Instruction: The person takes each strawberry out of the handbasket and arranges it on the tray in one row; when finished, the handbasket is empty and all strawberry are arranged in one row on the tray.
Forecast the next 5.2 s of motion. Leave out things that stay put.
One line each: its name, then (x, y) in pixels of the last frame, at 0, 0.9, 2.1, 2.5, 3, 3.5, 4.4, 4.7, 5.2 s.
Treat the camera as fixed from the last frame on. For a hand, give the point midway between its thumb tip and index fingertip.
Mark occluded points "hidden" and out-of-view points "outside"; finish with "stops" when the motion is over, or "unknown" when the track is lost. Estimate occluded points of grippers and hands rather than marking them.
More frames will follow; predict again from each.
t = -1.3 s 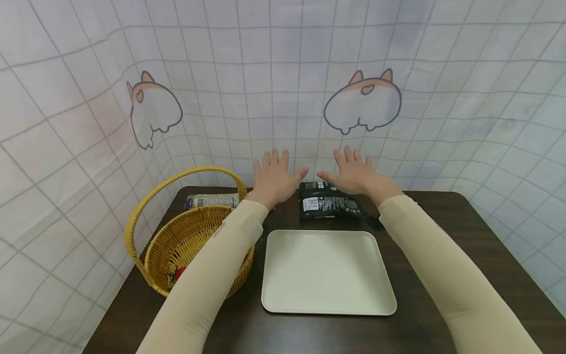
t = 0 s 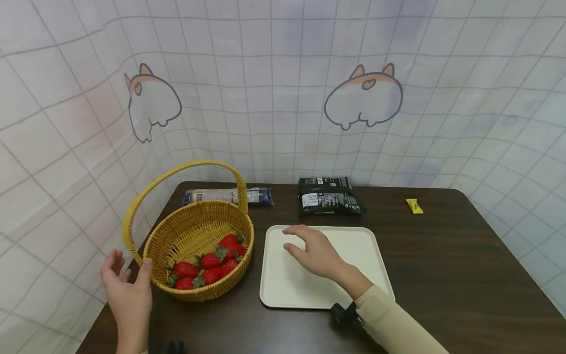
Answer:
yellow wicker handbasket: (198, 248) (210, 245) stops
red strawberry: (210, 261) (210, 261) (210, 261) (217, 255) (218, 258) (218, 256) (215, 245) (221, 241) (258, 229)
left hand: (137, 250) (169, 247) stops
right hand: (284, 236) (255, 226) (220, 254) (221, 254) (219, 257) (217, 257) (211, 243) (218, 238) (256, 223)

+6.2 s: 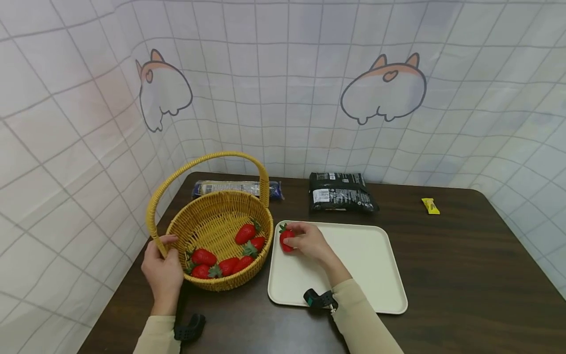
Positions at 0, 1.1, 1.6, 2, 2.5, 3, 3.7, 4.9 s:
red strawberry: (228, 266) (228, 266) (228, 266) (228, 266) (228, 266) (228, 266) (228, 268) (228, 237)
right hand: (284, 232) (286, 234) (277, 218) (233, 232) (217, 248) (220, 256) (225, 266) (228, 226)

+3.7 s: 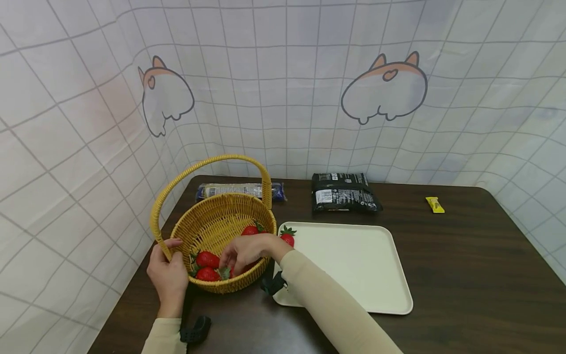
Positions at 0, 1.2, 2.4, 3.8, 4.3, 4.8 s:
red strawberry: (232, 270) (232, 239) (308, 226) (303, 245) stops
right hand: (229, 268) (231, 229) (306, 222) (303, 238) (301, 238) (313, 227)

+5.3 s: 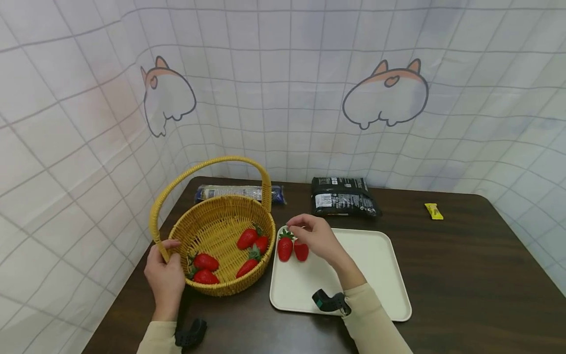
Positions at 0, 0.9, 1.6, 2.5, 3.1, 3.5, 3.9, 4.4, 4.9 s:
red strawberry: (205, 277) (205, 277) (205, 277) (209, 277) (209, 268) (218, 258) (245, 247) (280, 243) (303, 237)
right hand: (288, 225) (219, 245) (212, 267) (210, 273) (206, 265) (216, 252) (241, 245) (274, 239) (300, 231)

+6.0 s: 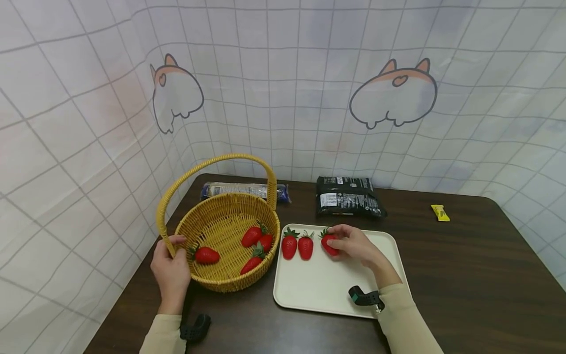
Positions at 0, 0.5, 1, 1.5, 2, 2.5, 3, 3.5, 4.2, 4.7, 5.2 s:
red strawberry: (252, 236) (252, 236) (252, 236) (252, 236) (252, 236) (252, 236) (252, 236) (252, 236) (252, 236) (245, 251) (243, 260)
right hand: (326, 235) (322, 239) (323, 240) (322, 239) (322, 241) (328, 226) (293, 217) (242, 229) (237, 226) (235, 233) (236, 245)

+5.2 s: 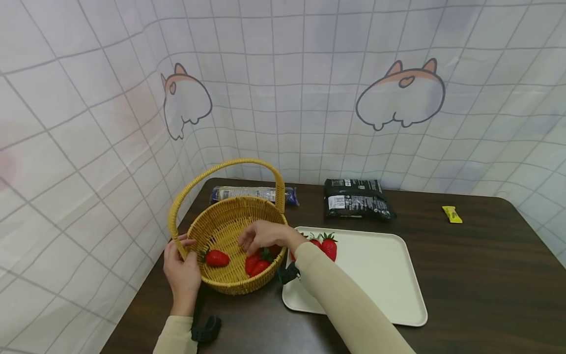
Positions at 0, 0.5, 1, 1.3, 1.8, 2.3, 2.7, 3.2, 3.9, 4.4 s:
red strawberry: (252, 263) (245, 268) (244, 268) (241, 259) (240, 241) (257, 236) (282, 236) (314, 232) (349, 228) (352, 243)
right hand: (245, 248) (246, 259) (246, 261) (242, 255) (239, 238) (256, 230) (282, 229) (313, 225) (348, 221) (348, 234)

